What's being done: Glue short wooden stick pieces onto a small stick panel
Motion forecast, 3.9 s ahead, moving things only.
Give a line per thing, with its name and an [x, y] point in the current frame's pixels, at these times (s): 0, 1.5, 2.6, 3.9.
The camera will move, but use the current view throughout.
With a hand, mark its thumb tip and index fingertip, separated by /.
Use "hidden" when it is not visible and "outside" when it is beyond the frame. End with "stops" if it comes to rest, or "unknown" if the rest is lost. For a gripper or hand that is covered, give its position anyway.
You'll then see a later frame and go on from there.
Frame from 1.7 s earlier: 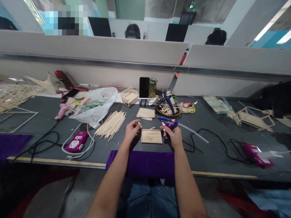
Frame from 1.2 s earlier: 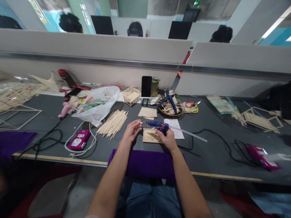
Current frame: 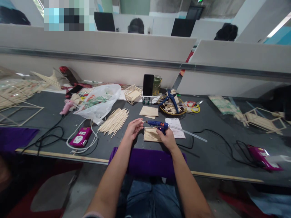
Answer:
blue hot glue gun: [161, 125] [161, 125] [160, 126] [186, 125]
right hand: [157, 130]/[158, 128] [158, 130]/[157, 127] [157, 131]/[157, 129] [180, 128]/[183, 127]

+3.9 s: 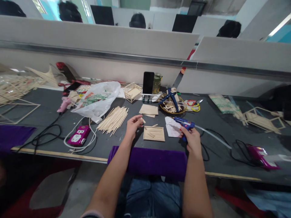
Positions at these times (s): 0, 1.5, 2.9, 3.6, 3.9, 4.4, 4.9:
blue hot glue gun: [186, 124] [188, 130] stops
short wooden stick piece: [144, 121] [146, 125] stops
left hand: [144, 119]/[143, 116] [146, 124]/[147, 121] stops
right hand: [180, 127]/[183, 126] [158, 121]/[155, 121] [158, 123]/[156, 123] [159, 123]/[156, 123] [166, 120]/[163, 118] stops

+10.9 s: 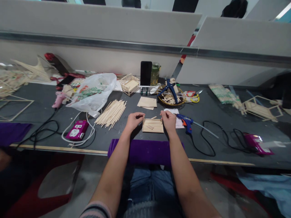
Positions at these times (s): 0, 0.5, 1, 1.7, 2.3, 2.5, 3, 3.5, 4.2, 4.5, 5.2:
right hand: [162, 111]/[160, 116] [162, 111]/[160, 116] [157, 115]/[154, 111] [152, 120]/[144, 115] [151, 120]/[144, 115] [150, 120]/[144, 115] [150, 120]/[144, 115] [154, 117]/[150, 111] [158, 115]/[154, 111] [158, 115]/[154, 111] [168, 114]/[166, 112]

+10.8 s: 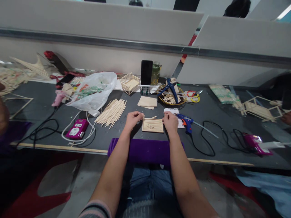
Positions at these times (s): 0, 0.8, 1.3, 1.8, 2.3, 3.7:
left hand: [145, 114]/[144, 116] [145, 114]/[144, 116] [144, 113]/[142, 116] [144, 112]/[140, 117] [132, 108]/[131, 113] [147, 115]/[147, 112]
right hand: [166, 114]/[163, 113] [166, 114]/[163, 113] [166, 114]/[163, 113] [166, 114]/[163, 113] [166, 113]/[163, 111] [154, 114]/[152, 114]

